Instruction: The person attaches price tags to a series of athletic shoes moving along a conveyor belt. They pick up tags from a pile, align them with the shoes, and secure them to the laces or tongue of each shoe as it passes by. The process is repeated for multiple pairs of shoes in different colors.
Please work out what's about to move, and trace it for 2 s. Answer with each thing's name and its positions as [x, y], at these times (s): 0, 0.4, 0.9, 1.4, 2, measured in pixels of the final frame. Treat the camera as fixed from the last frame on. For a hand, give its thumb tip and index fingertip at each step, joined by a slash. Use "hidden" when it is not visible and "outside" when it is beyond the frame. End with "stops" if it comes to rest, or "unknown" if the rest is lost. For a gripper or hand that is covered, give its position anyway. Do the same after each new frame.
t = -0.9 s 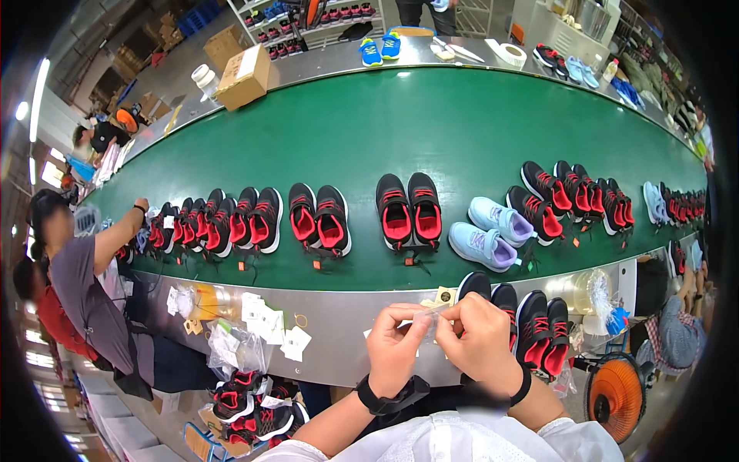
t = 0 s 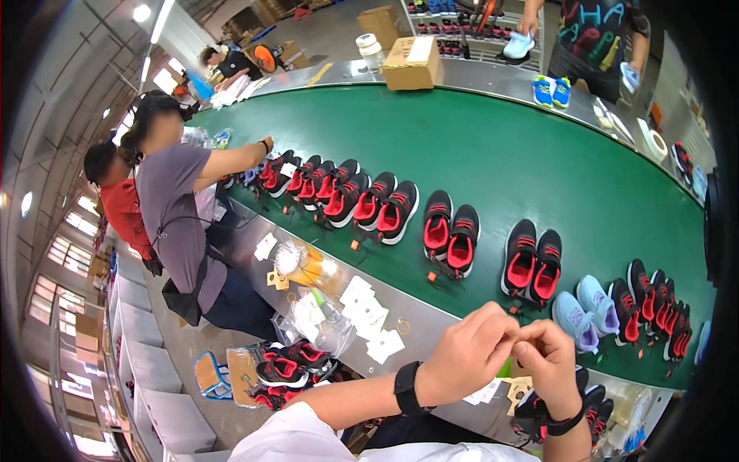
green hang tag with plastic loop: [506, 366] [491, 197] hidden hidden hidden
left hand: [510, 337]/[513, 325] [407, 148]/[407, 152] [459, 234]/[458, 234] [452, 234]/[452, 231] [445, 237]/[444, 233]
right hand: [515, 344]/[516, 339] [475, 177]/[476, 180] [483, 233]/[481, 236] [459, 247]/[462, 248] [450, 233]/[450, 238]

